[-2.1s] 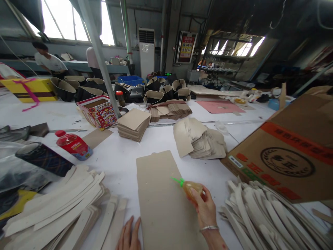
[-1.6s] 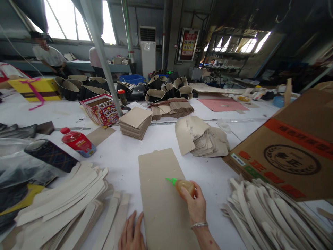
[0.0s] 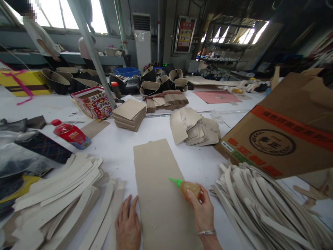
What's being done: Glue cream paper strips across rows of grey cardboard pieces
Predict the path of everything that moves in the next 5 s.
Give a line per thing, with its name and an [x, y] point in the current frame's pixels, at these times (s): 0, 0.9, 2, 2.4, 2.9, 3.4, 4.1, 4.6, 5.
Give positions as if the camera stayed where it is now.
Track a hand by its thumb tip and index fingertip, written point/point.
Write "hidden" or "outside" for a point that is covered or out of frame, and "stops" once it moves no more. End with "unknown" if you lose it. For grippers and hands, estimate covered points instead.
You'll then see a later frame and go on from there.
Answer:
amber glue bottle with green nozzle: [190, 190] [180, 203] [190, 219] [171, 229] [224, 249] outside outside outside outside
left hand: [131, 213]/[136, 199] [132, 213]/[135, 200] [132, 213]/[135, 200] [132, 213]/[135, 199] outside/[143, 238] outside outside outside outside
right hand: [190, 191]/[197, 185] [186, 203]/[185, 197] [190, 222]/[196, 209] [176, 230]/[179, 216] outside/[231, 238] outside/[233, 240] outside outside outside

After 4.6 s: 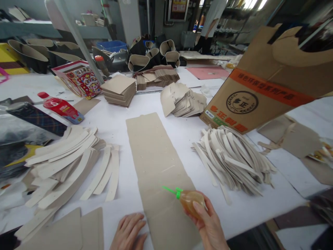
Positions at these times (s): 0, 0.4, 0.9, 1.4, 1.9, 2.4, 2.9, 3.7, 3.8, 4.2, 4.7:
amber glue bottle with green nozzle: [191, 201] [210, 201] [193, 209] [175, 223] [230, 231] [222, 225] [196, 236] [190, 189] [189, 183] [184, 140] [184, 145]
left hand: [141, 234]/[144, 223] [146, 244]/[148, 221] [148, 245]/[150, 224] [149, 243]/[150, 225] [149, 244]/[151, 226] [147, 243]/[150, 224] [147, 246]/[150, 226] [125, 245]/[126, 225] [95, 244]/[91, 228] [84, 239]/[80, 227] [119, 190]/[110, 179]
right hand: [196, 202]/[197, 193] [213, 204]/[218, 194] [195, 213]/[200, 201] [183, 226]/[182, 211] [239, 238]/[237, 225] [229, 232]/[230, 217] [199, 246]/[202, 225] unknown

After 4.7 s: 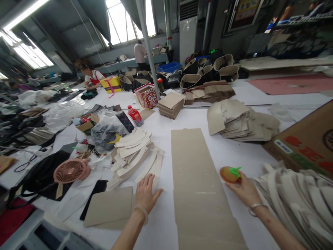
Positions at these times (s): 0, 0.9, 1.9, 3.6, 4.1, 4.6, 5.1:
right hand: [226, 180]/[234, 170] outside [272, 217]/[272, 206] unknown

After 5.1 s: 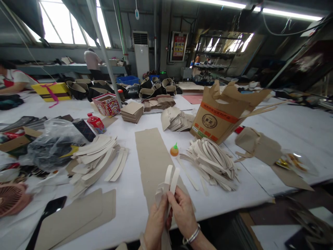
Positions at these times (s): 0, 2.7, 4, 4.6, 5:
small bunch of cream paper strips: [165, 208] [135, 237] [144, 215] stops
single cream paper strip: [173, 190] [169, 224] [168, 194] stops
left hand: [166, 194]/[172, 208] [149, 231]/[144, 239] [150, 202]/[147, 203] [150, 201]/[147, 201] [151, 203]/[149, 204]
right hand: [168, 192]/[166, 197] [187, 203]/[187, 206] [184, 186]/[187, 189] stops

